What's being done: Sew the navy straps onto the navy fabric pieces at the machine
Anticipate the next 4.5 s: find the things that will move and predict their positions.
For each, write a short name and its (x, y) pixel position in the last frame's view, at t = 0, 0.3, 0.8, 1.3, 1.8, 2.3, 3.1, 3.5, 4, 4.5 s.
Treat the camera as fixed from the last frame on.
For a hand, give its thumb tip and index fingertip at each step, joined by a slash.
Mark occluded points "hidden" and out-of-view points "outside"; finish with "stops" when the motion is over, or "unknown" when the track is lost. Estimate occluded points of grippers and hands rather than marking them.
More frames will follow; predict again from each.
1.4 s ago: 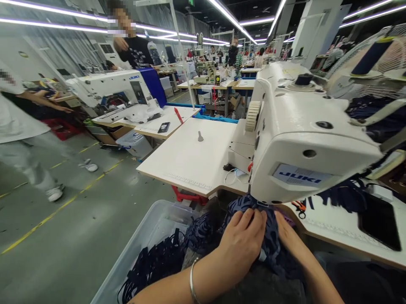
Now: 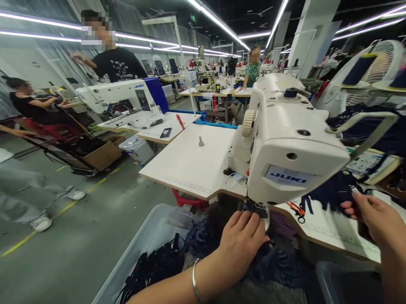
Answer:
navy patterned fabric piece: (270, 253) (259, 248) (253, 241) (258, 242) (256, 240) (262, 242) (262, 244) (264, 250) stops
navy strap: (350, 196) (301, 217) (279, 213) (272, 211) (266, 210) (263, 211) hidden hidden hidden hidden
left hand: (269, 236)/(264, 223) (260, 234)/(266, 226) (251, 224)/(258, 218) (257, 230)/(264, 225) (253, 223)/(258, 219) (256, 229)/(260, 223) (260, 237)/(262, 225) (267, 235)/(262, 216) stops
right hand: (345, 191)/(347, 200) (300, 200)/(299, 208) (289, 203)/(288, 198) (280, 202)/(283, 205) (265, 209)/(269, 211) (265, 209)/(266, 205) (267, 205)/(268, 204) (266, 199)/(260, 195) (261, 196)/(257, 192) (258, 196)/(255, 191)

